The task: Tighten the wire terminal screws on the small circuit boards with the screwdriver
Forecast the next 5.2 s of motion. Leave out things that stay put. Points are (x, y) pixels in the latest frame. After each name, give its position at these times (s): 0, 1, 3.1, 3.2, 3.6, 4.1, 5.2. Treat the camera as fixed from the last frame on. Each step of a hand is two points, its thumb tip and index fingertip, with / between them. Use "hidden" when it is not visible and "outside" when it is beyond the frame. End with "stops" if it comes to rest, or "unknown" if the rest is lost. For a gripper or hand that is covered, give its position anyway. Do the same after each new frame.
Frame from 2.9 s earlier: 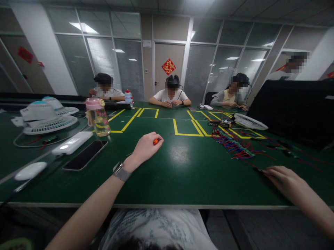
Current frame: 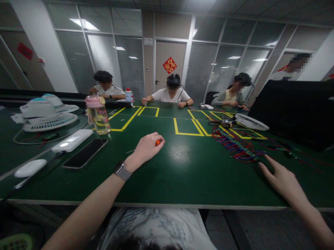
small green circuit board with wires: hidden hidden (211, 133) (210, 132) (206, 134) (173, 143) (169, 166)
left hand: (163, 141)/(163, 144) (165, 143)/(165, 144) (164, 144)/(165, 145) (164, 144)/(165, 145) (165, 144)/(165, 146) (160, 136)/(165, 126) (164, 134)/(163, 131)

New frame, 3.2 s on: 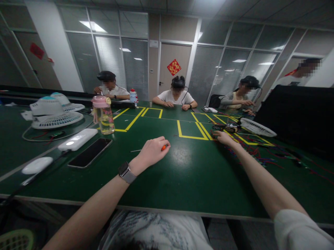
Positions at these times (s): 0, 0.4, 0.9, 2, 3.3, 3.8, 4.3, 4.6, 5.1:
orange-handled screwdriver: (164, 148) (164, 148) (164, 139) (166, 143) (174, 149) (173, 146) (174, 148) stops
small green circuit board with wires: (214, 136) (211, 138) (176, 146) (172, 169) stops
left hand: (169, 146)/(169, 148) (169, 147)/(169, 148) (164, 139)/(170, 129) (170, 137)/(169, 134) (183, 139)/(184, 135) (179, 138)/(180, 133) (182, 140)/(183, 135) (179, 135)/(184, 133) (180, 136)/(184, 131)
right hand: (219, 137)/(212, 135) (211, 135)/(210, 135) (181, 148)/(174, 145) (173, 173)/(169, 159) (172, 173)/(171, 170) stops

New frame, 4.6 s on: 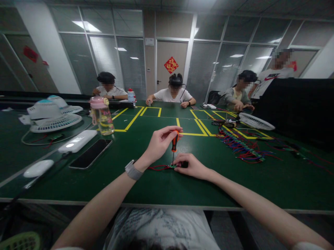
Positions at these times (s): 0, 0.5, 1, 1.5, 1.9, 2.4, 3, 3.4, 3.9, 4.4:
orange-handled screwdriver: (174, 144) (175, 144) (173, 141) (173, 157) (174, 158) (178, 141) (177, 142) (175, 145) (175, 143) (175, 155)
left hand: (178, 132)/(183, 130) (179, 133)/(182, 128) (176, 141)/(182, 132) (180, 142)/(185, 137) (180, 142)/(186, 134) (186, 145)/(185, 138) (181, 140)/(187, 135) (187, 146)/(183, 140) (181, 141)/(182, 131) (183, 142)/(186, 132)

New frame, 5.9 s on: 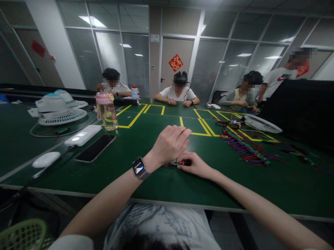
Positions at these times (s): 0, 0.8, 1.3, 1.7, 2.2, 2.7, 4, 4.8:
orange-handled screwdriver: (177, 158) (177, 159) (177, 159) (178, 157) (182, 143) (181, 142) (178, 145) (178, 144)
left hand: (188, 140)/(190, 132) (188, 140)/(192, 132) (189, 141)/(193, 132) (185, 137)/(191, 131) (184, 135)/(194, 132) (183, 133)/(192, 129) (183, 133)/(188, 131) (185, 135)/(188, 130)

